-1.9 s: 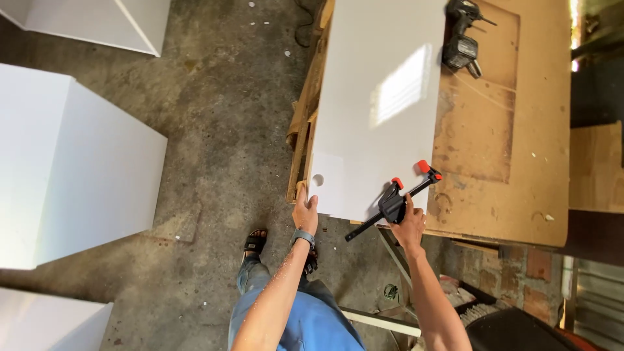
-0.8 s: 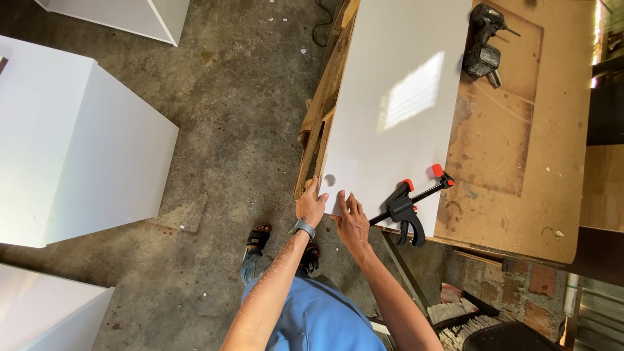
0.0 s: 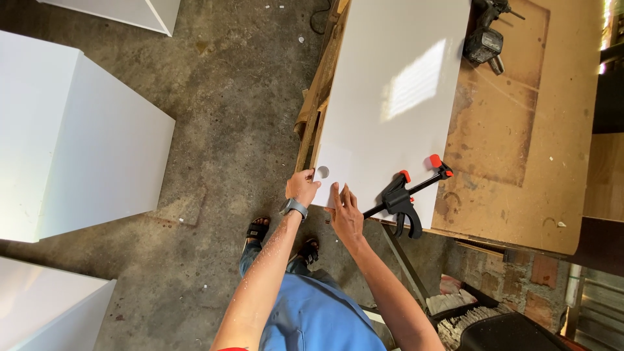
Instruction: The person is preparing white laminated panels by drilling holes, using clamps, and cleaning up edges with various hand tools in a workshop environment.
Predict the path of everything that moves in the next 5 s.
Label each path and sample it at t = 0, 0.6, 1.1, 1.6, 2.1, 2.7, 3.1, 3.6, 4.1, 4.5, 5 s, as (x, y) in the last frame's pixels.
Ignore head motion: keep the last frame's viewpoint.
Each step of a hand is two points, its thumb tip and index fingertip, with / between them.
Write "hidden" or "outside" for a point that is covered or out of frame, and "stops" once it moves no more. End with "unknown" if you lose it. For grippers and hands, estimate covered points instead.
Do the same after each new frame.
black bar clamp with orange pads: (398, 199) (398, 199) (396, 196) (434, 236) (354, 238) (346, 218) (343, 215) (347, 212) (344, 212) (331, 209) (329, 211)
left hand: (319, 183)/(312, 170) (319, 185)/(313, 171) (316, 185)/(310, 173) (316, 183)/(309, 169) (319, 182)/(307, 174) (321, 183)/(311, 172) (320, 183)/(309, 166) (319, 185)/(304, 173) (310, 185)/(299, 178) (311, 186)/(302, 177) (315, 186)/(305, 177)
right hand: (327, 206)/(336, 183) (333, 211)/(349, 182) (369, 221)/(406, 186) (427, 264)/(423, 242) (352, 265)/(343, 249) (333, 236)/(335, 225) (334, 221)/(338, 215) (341, 221)/(340, 221) (337, 226)/(337, 220) (324, 218)/(329, 210) (315, 225)/(325, 217)

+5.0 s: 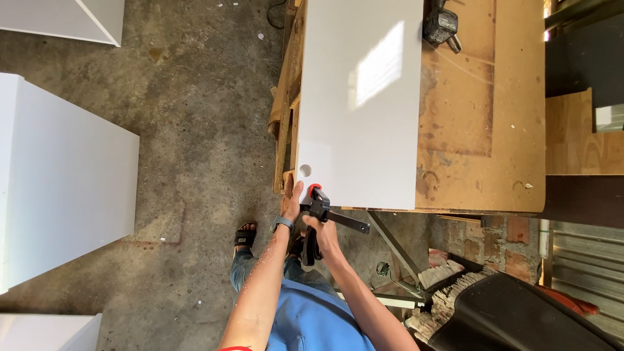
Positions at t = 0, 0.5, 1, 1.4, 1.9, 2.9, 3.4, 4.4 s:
black bar clamp with orange pads: (319, 209) (322, 209) (320, 211) (320, 211) (321, 210) (334, 212) stops
small white drilling template with hole: (312, 173) (316, 171) (315, 172) (315, 173) (319, 172) (349, 177) (347, 173) (331, 169)
left hand: (301, 184)/(289, 174) (302, 182)/(291, 173) (302, 183)/(291, 173) (302, 184)/(291, 175) (302, 184)/(293, 175) (313, 185)/(306, 169) (317, 183)/(311, 169) (299, 166)/(298, 159)
right hand: (306, 225)/(314, 215) (302, 229)/(306, 239) (301, 231)/(306, 241) (300, 233)/(305, 242) (303, 231)/(309, 243) (335, 187)/(342, 167) (334, 183)/(345, 160) (336, 183)/(342, 161)

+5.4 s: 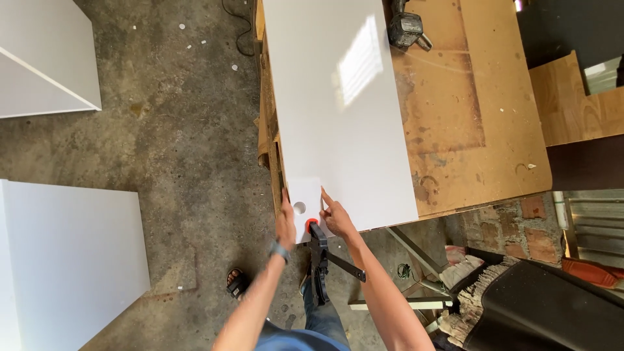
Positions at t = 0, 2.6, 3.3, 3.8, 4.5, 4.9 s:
small white drilling template with hole: (307, 207) (327, 189) stops
red corded drill: hidden hidden (305, 199) (328, 213) (336, 207) (341, 206)
right hand: (322, 212)/(321, 186) outside/(267, 14) (267, 195)/(301, 208) (303, 218)/(337, 231) (318, 212)/(352, 224) (322, 213)/(357, 222)

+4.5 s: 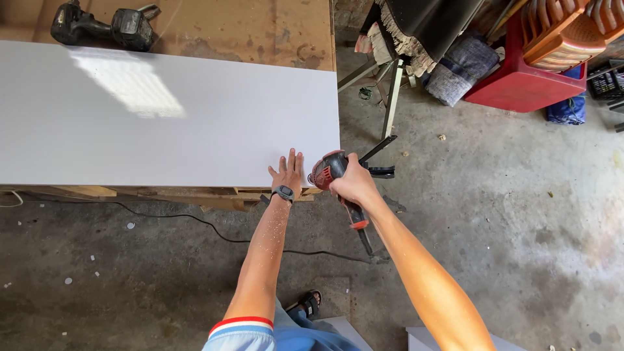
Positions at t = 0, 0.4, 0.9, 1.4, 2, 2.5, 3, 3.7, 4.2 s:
right hand: (336, 190)/(348, 158) (336, 185)/(344, 151) (342, 184)/(343, 151) (345, 183)/(343, 153) (346, 182)/(341, 154) (350, 184)/(343, 151) stops

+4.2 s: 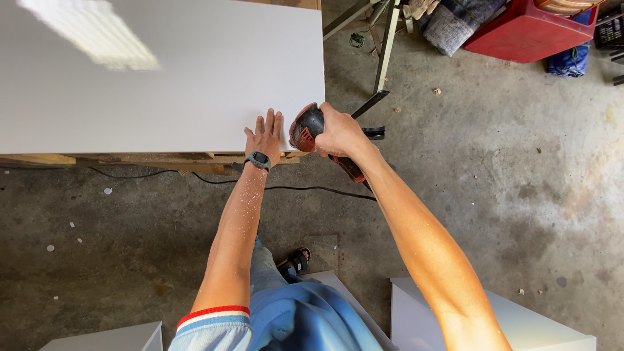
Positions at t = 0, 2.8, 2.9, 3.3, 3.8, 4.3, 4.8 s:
black bar clamp with orange pads: (364, 127) (364, 127) (364, 127) (395, 133) (382, 127) (409, 125) outside
small white drilling template with hole: (287, 137) (287, 137) (287, 137) (345, 138) (332, 138) (349, 136) (315, 78)
right hand: (327, 156)/(323, 116) (411, 257)/(442, 238) (427, 231)/(449, 200) (383, 199)/(361, 177) (381, 167)/(370, 161) (392, 158)/(381, 158) (391, 17)/outside

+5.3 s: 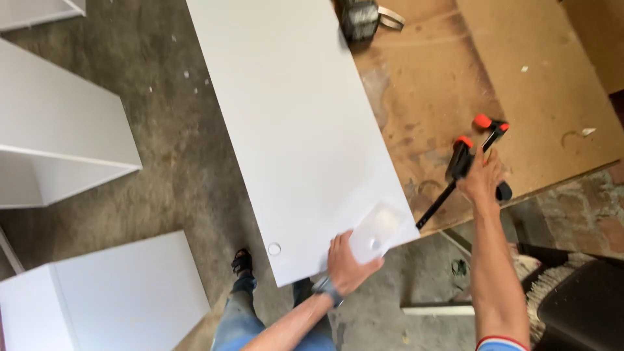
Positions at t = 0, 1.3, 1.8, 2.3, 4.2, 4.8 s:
small white drilling template with hole: (375, 234) (412, 162) stops
left hand: (378, 261)/(352, 232) (246, 284)/(244, 274) (243, 280)/(244, 278) (226, 291)/(230, 281) outside outside
right hand: (451, 188)/(473, 156) (274, 292)/(266, 278) (269, 302)/(256, 281) (272, 296)/(270, 276) unknown

